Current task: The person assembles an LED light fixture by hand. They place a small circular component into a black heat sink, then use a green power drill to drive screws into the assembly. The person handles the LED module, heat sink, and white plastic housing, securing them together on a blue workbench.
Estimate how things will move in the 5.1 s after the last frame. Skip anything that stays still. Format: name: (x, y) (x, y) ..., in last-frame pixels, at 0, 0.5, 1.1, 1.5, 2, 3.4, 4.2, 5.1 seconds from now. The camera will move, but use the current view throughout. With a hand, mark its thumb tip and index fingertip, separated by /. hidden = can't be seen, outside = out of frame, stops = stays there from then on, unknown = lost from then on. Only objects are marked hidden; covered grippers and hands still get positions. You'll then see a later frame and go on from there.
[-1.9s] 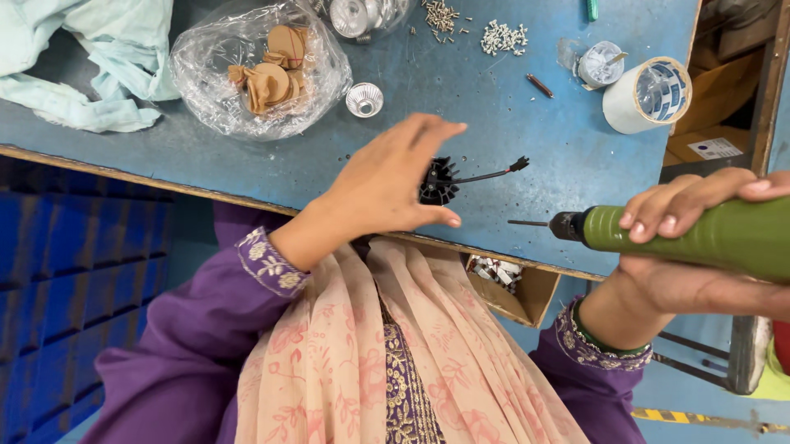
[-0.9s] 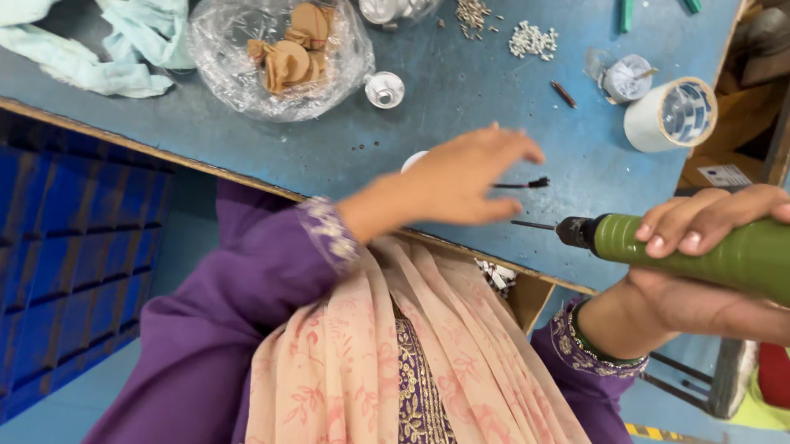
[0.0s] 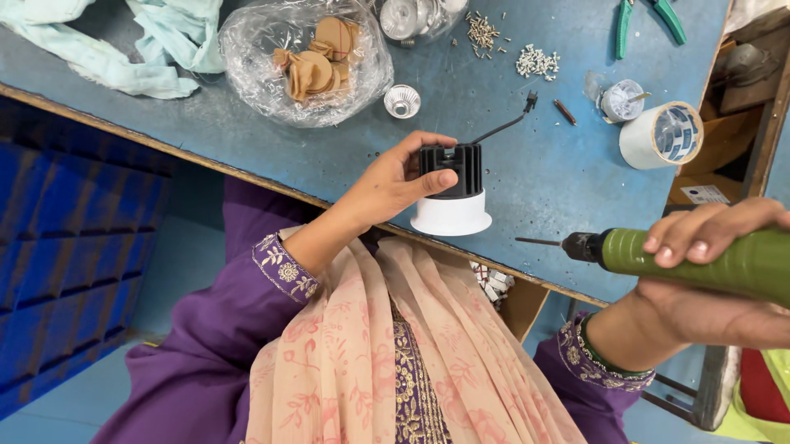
green power drill: (710, 259) (720, 278) (708, 281) (693, 248) (677, 212) (668, 215) (636, 185) (655, 196)
black finned heat sink with LED and wire: (451, 170) (461, 214) (465, 189) (459, 194) (450, 194) (442, 192) (435, 192) (441, 194)
white plastic housing: (451, 213) (428, 218) (434, 173) (447, 219) (444, 218) stops
left hand: (449, 177)/(453, 147) (453, 244)/(483, 180) (494, 228)/(495, 184) (473, 163)/(484, 174) (457, 159)/(470, 175) (447, 157)/(459, 172) (440, 155)/(449, 166) (445, 160)/(456, 171)
right hand: outside/(732, 240) outside/(736, 278) outside/(728, 275) outside/(724, 219) (781, 305)/(618, 195) (712, 286)/(565, 159) (661, 230)/(609, 146) (692, 257)/(592, 148)

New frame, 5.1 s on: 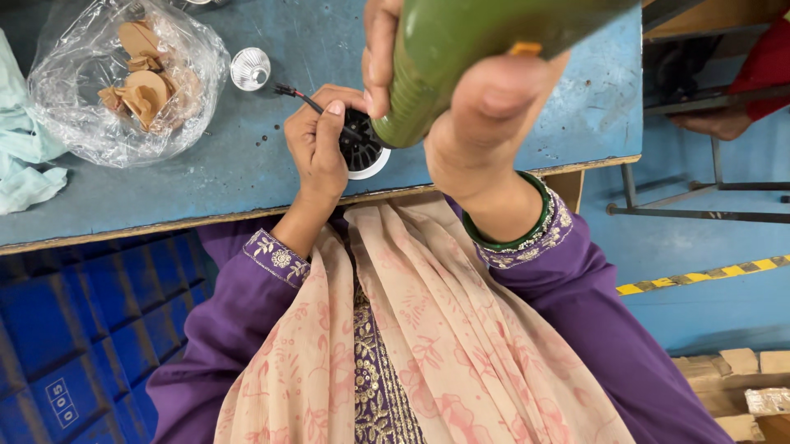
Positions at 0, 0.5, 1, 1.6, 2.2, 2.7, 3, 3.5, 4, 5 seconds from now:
green power drill: (469, 43) (449, 41) (422, 68) (512, 80) outside outside outside outside (636, 6) (574, 15)
black finned heat sink with LED and wire: (359, 141) (355, 146) (355, 141) (352, 135) (348, 131) (360, 116) (359, 132) (353, 143) stops
white plastic housing: (369, 165) (367, 169) (366, 165) (363, 161) (364, 152) (366, 150) (364, 156) (379, 150) (379, 157) (377, 164)
left hand: (337, 104)/(361, 106) (332, 106)/(350, 108) (331, 102)/(357, 107) (325, 94)/(355, 101) (352, 117)/(338, 86) (372, 152)/(364, 59) (366, 186)/(354, 63) (376, 180)/(357, 110) (375, 184)/(354, 109) (373, 182)/(350, 109)
right hand: (505, 119)/(399, 15) (396, 86)/(395, 28) (462, 64)/(438, 7) (515, 159)/(423, 65) outside outside (640, 18)/outside (624, 57)/outside (628, 104)/outside (514, 119)/outside

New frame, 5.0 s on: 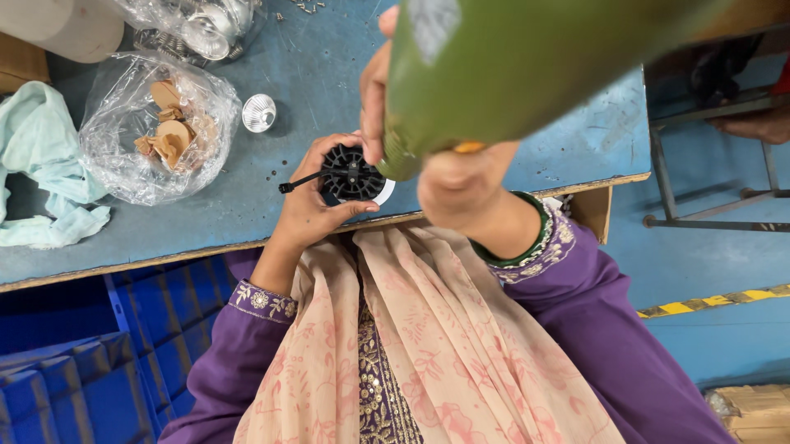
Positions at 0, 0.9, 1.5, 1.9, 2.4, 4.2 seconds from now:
green power drill: (506, 68) (202, 153) (250, 106) (406, 70) (477, 44) (512, 71)
black finned heat sink with LED and wire: (352, 174) hidden hidden (338, 172) (350, 171) (336, 156)
white plastic housing: (380, 191) hidden hidden (372, 197) (382, 174) (353, 175)
left hand: (378, 207)/(353, 141) (365, 207)/(332, 151) (374, 193)/(338, 137) (379, 186)/(340, 137) (388, 190)/(351, 140) (334, 194)/(318, 113)
right hand: (448, 167)/(419, 12) (306, 205)/(352, 67) (310, 163)/(379, 21) (333, 116)/(365, 86) (369, 52)/(414, 70) outside/(529, 2)

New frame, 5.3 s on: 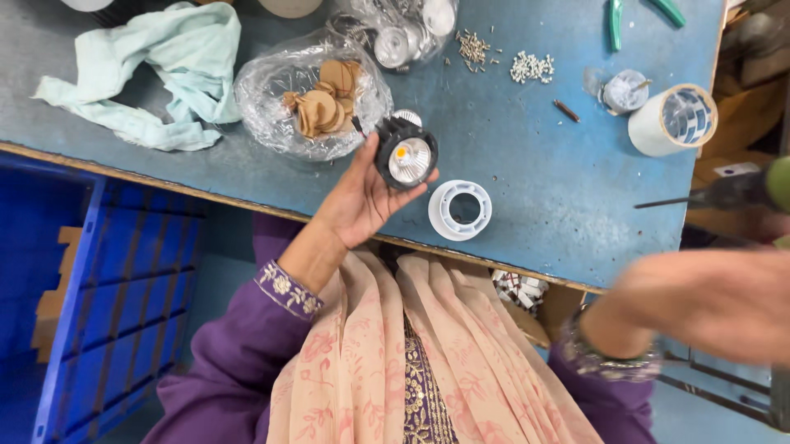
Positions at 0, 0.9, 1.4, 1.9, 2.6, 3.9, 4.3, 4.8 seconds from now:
black finned heat sink with LED and wire: (405, 155) (422, 211) (419, 210) (419, 199) (419, 206) (387, 227) (400, 222) (390, 214)
left hand: (368, 134)/(413, 136) (383, 180)/(428, 189) (382, 180)/(430, 189) (396, 210)/(384, 160) (406, 207)/(402, 170) (356, 227)/(359, 206) (401, 282)/(370, 192) (399, 260)/(372, 186)
right hand: (705, 255)/(767, 259) (441, 193)/(420, 166) (443, 201)/(417, 163) (443, 191)/(432, 157) (440, 195)/(428, 168) (401, 239)/(394, 194) (403, 256)/(429, 193) (403, 255)/(406, 235)

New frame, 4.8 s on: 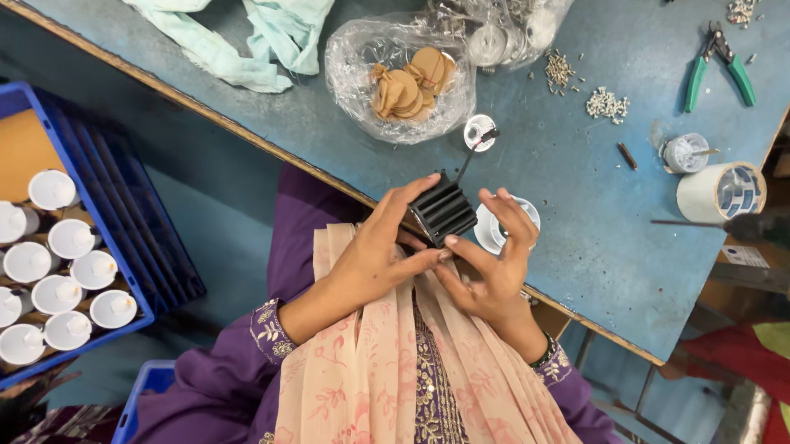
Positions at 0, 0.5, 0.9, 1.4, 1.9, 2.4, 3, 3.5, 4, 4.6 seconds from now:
green power drill: (765, 228) (765, 228) (765, 228) (765, 228) (765, 228) (765, 228) (765, 228) outside (754, 408) (687, 369)
black finned heat sink with LED and wire: (442, 211) (448, 220) (449, 226) (413, 193) (445, 242) (436, 258) (448, 237) (471, 259) (473, 278) (474, 278)
left hand: (439, 259)/(434, 179) (448, 266)/(444, 184) (449, 271)/(448, 192) (417, 236)/(407, 166) (440, 279)/(444, 214) (432, 264)/(443, 229) (468, 281)/(456, 194) (467, 283)/(486, 235) (459, 221)/(505, 254) (463, 224)/(499, 261)
right hand: (438, 254)/(454, 237) (443, 262)/(454, 243) (445, 264)/(462, 247) (540, 205)/(561, 187) (461, 257)/(460, 210) (462, 279)/(455, 233) (459, 246)/(465, 211) outside outside (787, 396)/outside

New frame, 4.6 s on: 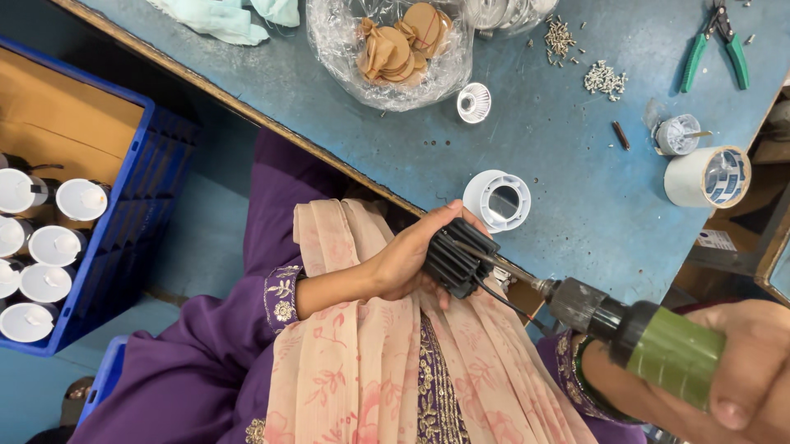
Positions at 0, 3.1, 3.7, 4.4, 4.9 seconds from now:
green power drill: (673, 352) hidden hidden (706, 216) (706, 216)
black finned heat sink with LED and wire: (460, 257) (455, 204) (429, 179) (403, 234) (402, 240)
left hand: (452, 200)/(487, 239) (449, 158)/(473, 187) (413, 185)/(425, 150) (379, 226)/(388, 214) (377, 236)/(386, 223)
right hand: (758, 376)/(772, 394) (574, 180)/(682, 158) (461, 198)/(444, 143) (435, 239)/(393, 226) (432, 249)/(393, 234)

